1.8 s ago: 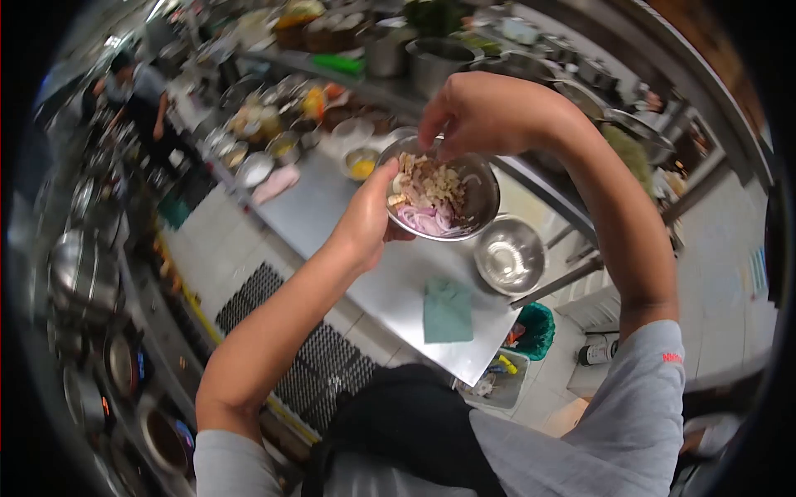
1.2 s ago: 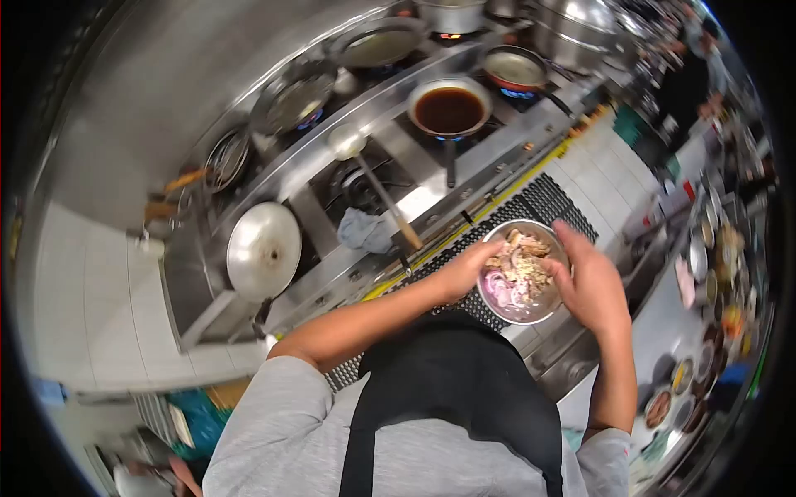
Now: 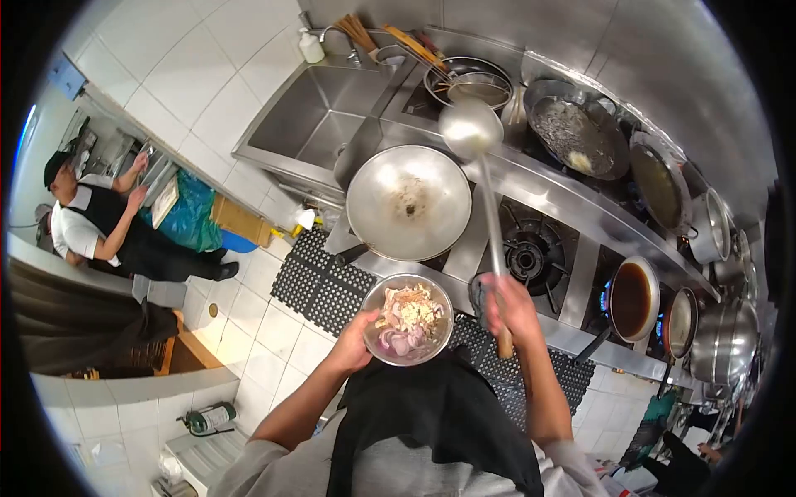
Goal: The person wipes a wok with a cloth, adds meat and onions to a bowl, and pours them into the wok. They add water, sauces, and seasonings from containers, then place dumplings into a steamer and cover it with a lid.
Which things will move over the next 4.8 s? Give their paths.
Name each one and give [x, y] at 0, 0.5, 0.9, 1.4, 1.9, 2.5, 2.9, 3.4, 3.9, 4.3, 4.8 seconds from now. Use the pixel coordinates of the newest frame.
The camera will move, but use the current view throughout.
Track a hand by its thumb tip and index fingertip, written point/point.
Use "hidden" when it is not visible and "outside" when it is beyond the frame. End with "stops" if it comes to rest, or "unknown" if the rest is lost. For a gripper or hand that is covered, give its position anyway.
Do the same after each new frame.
small steel bowl: [405, 319] [400, 352] [514, 324] [533, 314] stops
long steel ladle with wooden handle: [490, 211] [374, 155] [592, 289] [648, 352] [624, 385] outside outside outside outside outside outside
left hand: [374, 311]/[398, 310] [373, 361]/[381, 356] [495, 320]/[498, 306] [507, 315]/[506, 289] [472, 321]/[491, 292] [626, 462]/[634, 465] unknown
right hand: [500, 277]/[485, 286] [399, 196]/[409, 198] [572, 386]/[576, 378] [588, 442]/[590, 436] [575, 448]/[573, 439] outside outside outside outside outside outside

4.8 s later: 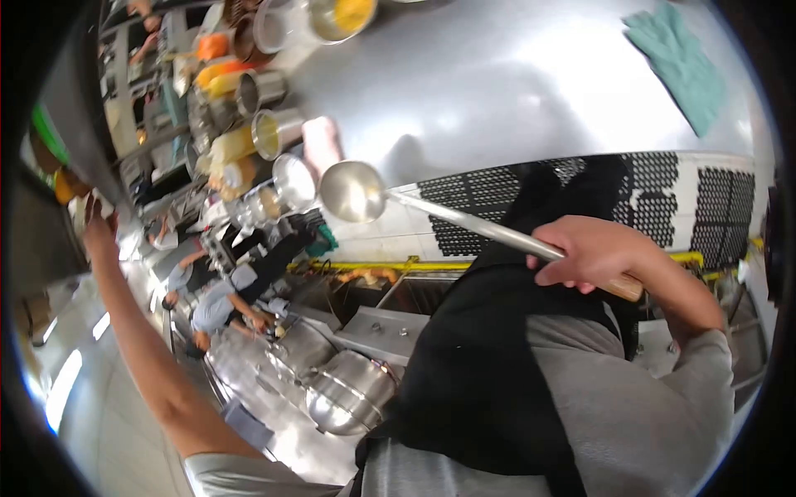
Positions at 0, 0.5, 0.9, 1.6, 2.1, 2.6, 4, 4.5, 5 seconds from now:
long steel ladle with wooden handle: [466, 221] [485, 193] [476, 198] [481, 326] [529, 312] [569, 367] [744, 272] outside outside
white paper tissue: [82, 211] [84, 218] [163, 246] [385, 259] [502, 318] [476, 343] hidden hidden hidden
left hand: [100, 204]/[101, 198] [101, 189]/[106, 186] [162, 260]/[167, 255] [399, 274]/[395, 264] [504, 329]/[503, 317] [464, 349]/[460, 338] [706, 245]/[694, 232] [689, 357]/[686, 345] [741, 289]/[743, 278]
right hand: [545, 282]/[544, 269] [550, 265]/[549, 253] [548, 271]/[548, 259] [607, 386]/[603, 372] [658, 336]/[655, 319] [677, 380]/[656, 374] unknown

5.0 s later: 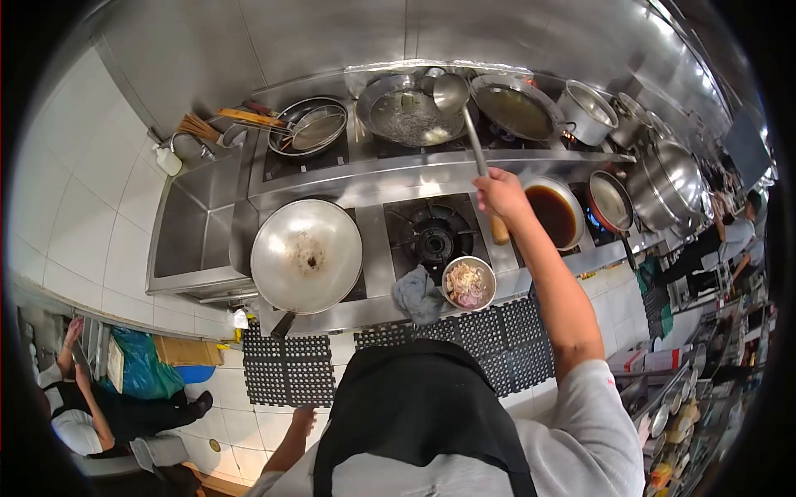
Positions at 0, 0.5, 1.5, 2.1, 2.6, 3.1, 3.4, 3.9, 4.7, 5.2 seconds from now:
small steel bowl: [469, 283] [469, 283] [466, 284] [466, 284] [462, 305] [305, 381] [243, 321] [262, 265] [274, 245] [238, 239]
long steel ladle with wooden handle: [474, 143] [444, 134] [470, 135] [446, 154] [381, 260] [372, 254] [360, 289] [367, 269] [387, 267] [356, 288]
left hand: [318, 404]/[318, 409] [357, 440]/[353, 438] [461, 307]/[453, 310] [465, 295]/[454, 295] [456, 320]/[457, 317] [316, 407]/[318, 395] [247, 343]/[244, 332] [260, 281]/[265, 274] [273, 261]/[256, 232] [236, 261]/[220, 254]
right hand: [474, 180]/[476, 183] [448, 154]/[451, 159] [487, 137]/[478, 145] [497, 156]/[477, 167] [407, 268]/[406, 270] [391, 284]/[398, 283] [395, 319]/[393, 313] [415, 319]/[408, 296] [445, 315]/[440, 289] [407, 319]/[397, 294]

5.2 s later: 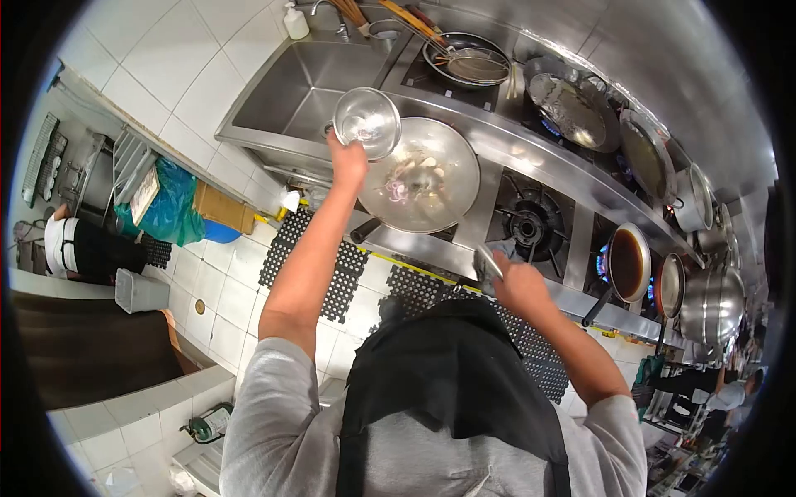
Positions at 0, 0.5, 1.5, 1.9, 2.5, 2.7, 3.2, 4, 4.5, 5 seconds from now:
small steel bowl: [367, 123] [288, 221] [318, 126] [326, 151] stops
long steel ladle with wooden handle: [468, 230] [447, 235] [403, 252] [413, 200] [442, 240] [413, 237] [410, 254] [398, 174] [320, 55] [300, 40]
silver wok with black handle: [418, 175] [418, 175] [418, 175] [418, 175] [417, 175] [418, 175] [409, 185] [361, 87] [267, 103] [257, 95]
left hand: [358, 143]/[340, 128] [278, 246]/[277, 234] [308, 126]/[304, 105] [318, 136]/[319, 135] [376, 221]/[376, 238] [390, 226]/[383, 232] [382, 245]/[374, 245] [294, 158]/[292, 161] [235, 147]/[230, 152] [225, 133]/[219, 138]
right hand: [499, 284]/[502, 257] [483, 293]/[482, 264] [400, 332]/[419, 301] [404, 260]/[419, 234] [418, 303]/[439, 288] [387, 290]/[399, 280] [410, 310]/[420, 290] [416, 243]/[426, 201] [317, 71]/[320, 79] [295, 52]/[297, 56]

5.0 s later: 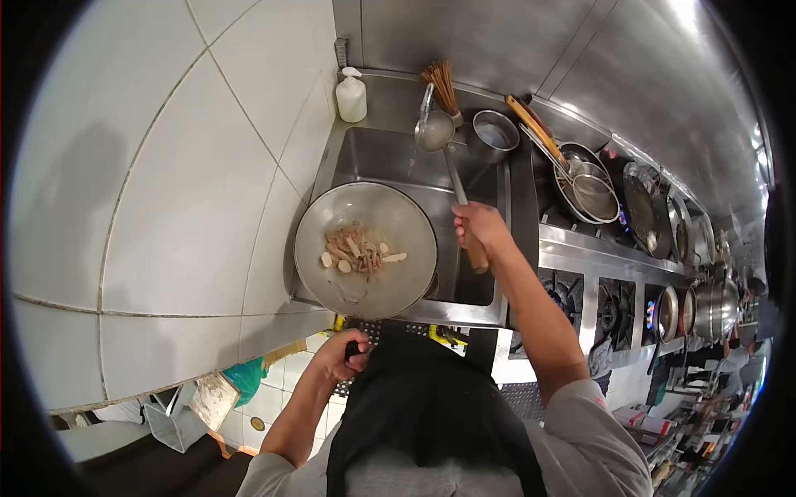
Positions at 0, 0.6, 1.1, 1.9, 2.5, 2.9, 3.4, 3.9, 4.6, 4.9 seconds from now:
long steel ladle with wooden handle: [455, 184] [461, 188] [461, 192] [448, 218] [427, 218] [465, 183] [473, 191] [475, 198] [473, 229] [457, 225]
silver wok with black handle: [364, 250] [384, 211] [385, 213] [378, 212] [363, 239] [369, 259] [373, 269] [376, 248] [388, 229] [386, 229]
left hand: [363, 336]/[358, 347] [377, 293]/[373, 297] [378, 292]/[376, 293] [372, 288]/[370, 291] [364, 316]/[358, 324] [367, 342]/[361, 350] [362, 361]/[363, 363] [368, 334]/[363, 344] [377, 306]/[376, 310] [376, 308]/[376, 310]
right hand: [454, 207]/[458, 213] [481, 200]/[465, 206] [481, 203]/[464, 209] [467, 251]/[458, 249] [454, 253]/[443, 249] [499, 191]/[479, 196] [494, 198]/[483, 204] [496, 209]/[484, 214] [498, 289]/[491, 275] [486, 283]/[477, 268]

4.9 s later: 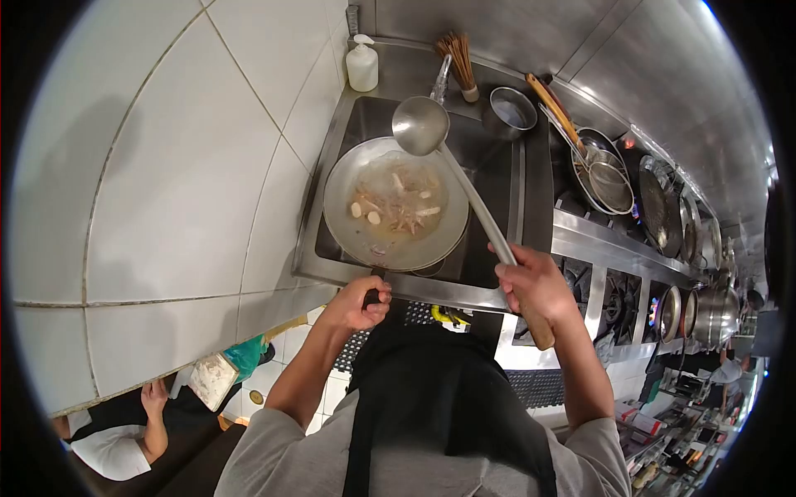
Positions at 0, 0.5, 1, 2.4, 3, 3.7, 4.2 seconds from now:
long steel ladle with wooden handle: [474, 205] [489, 158] [477, 162] [459, 162] [472, 341] [493, 474] [454, 496]
silver wok with black handle: [396, 204] [372, 224] [363, 233] [370, 219] [417, 243] [606, 379] [586, 368]
left hand: [382, 287]/[382, 289] [363, 314]/[356, 321] [354, 325]/[353, 328] [348, 303]/[343, 310] [364, 328]/[360, 332] [556, 408]/[551, 408] [552, 391]/[548, 391]
right hand: [501, 269]/[492, 252] [530, 182]/[503, 181] [509, 180]/[489, 184] [458, 178]/[458, 188] [490, 395]/[493, 392] outside outside

